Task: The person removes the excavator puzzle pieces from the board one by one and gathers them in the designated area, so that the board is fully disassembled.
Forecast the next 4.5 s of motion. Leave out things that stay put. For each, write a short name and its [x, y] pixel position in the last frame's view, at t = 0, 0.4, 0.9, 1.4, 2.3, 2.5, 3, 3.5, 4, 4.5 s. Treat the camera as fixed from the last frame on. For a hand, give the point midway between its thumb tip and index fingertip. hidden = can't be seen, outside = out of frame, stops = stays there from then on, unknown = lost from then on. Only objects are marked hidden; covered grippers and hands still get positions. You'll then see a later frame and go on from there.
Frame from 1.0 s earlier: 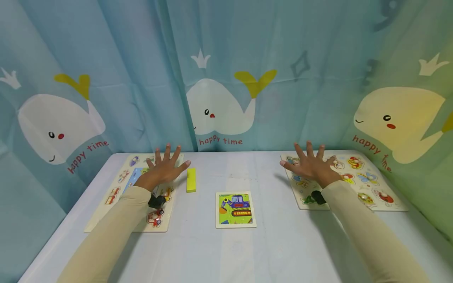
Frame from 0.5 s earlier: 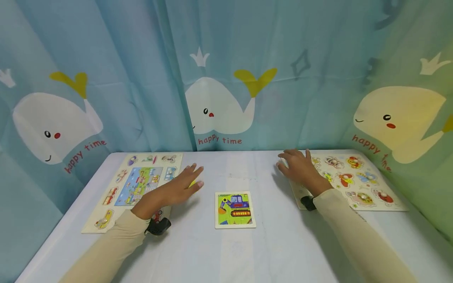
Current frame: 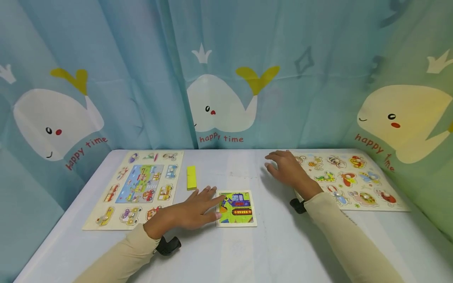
green corner puzzle piece with excavator arm: [224, 197] [224, 197] [224, 197] [224, 197] [224, 197] [224, 197] [224, 195] [224, 195] [234, 189] [247, 183]
left hand: [231, 205] [239, 220] [238, 219] unknown
right hand: [275, 161] [262, 167] [242, 185] [234, 194] [233, 194] [233, 195] [231, 192] [231, 194] [241, 183] [255, 178]

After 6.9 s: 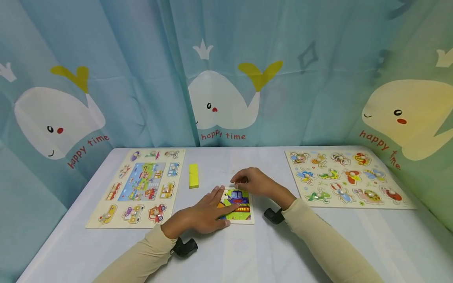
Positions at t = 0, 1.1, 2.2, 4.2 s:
green and blue edge puzzle piece: [235, 194] [232, 195] [232, 190] [265, 179]
right hand: [243, 185] [238, 194] [240, 189] [274, 175]

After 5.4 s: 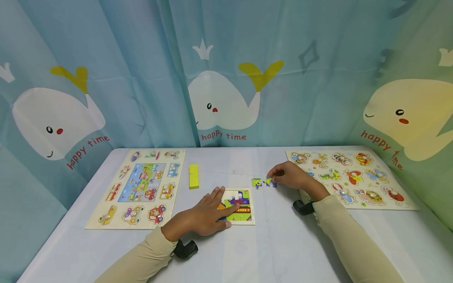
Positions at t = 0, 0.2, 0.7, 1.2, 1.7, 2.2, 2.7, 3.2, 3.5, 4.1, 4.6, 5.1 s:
green corner puzzle piece with blue cab: [245, 195] [245, 195] [245, 195] [245, 195] [245, 195] [245, 195] [244, 195] [244, 192] [245, 192] [252, 185] [262, 183] [275, 182]
left hand: [243, 215] [244, 214] [253, 215] [256, 216] [256, 221] unknown
right hand: [279, 178] [279, 177] [272, 177] [260, 186] [253, 193] [251, 195] [250, 195] [251, 189] [252, 191] [259, 180] [270, 177] [283, 176]

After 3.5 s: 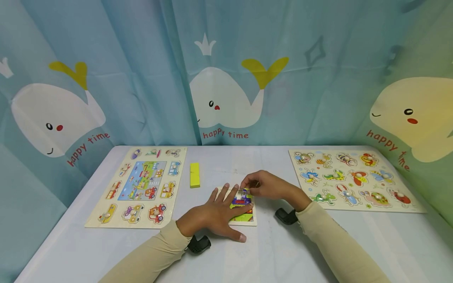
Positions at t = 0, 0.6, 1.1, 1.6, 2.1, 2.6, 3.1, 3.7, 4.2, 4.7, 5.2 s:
green corner puzzle piece with blue cab: [246, 192] [255, 185] [264, 183] [278, 183] [286, 185] stops
right hand: [254, 191] [261, 180] [272, 177] [286, 177] [292, 179] [294, 180] [297, 177] [288, 172] [269, 174] [247, 186] [234, 196]

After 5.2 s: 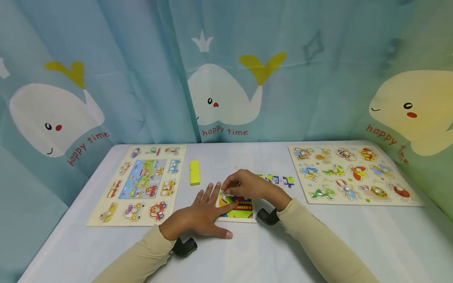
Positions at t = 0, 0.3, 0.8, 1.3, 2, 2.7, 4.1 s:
puzzle piece with orange bucket: [224, 201] [224, 201] [225, 199] [225, 197] [237, 193] [252, 189] [260, 190]
right hand: [233, 193] [232, 195] [232, 195] [232, 193] [242, 187] [257, 184] [267, 179]

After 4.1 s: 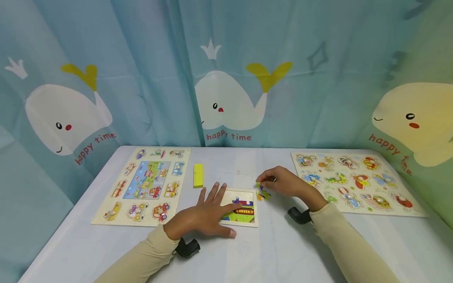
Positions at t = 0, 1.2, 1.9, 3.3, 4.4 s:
purple and red center puzzle piece: [239, 204] [239, 204] [239, 203] [246, 193] [267, 190]
right hand: [269, 184] [251, 193] [249, 195] [254, 186] [276, 183]

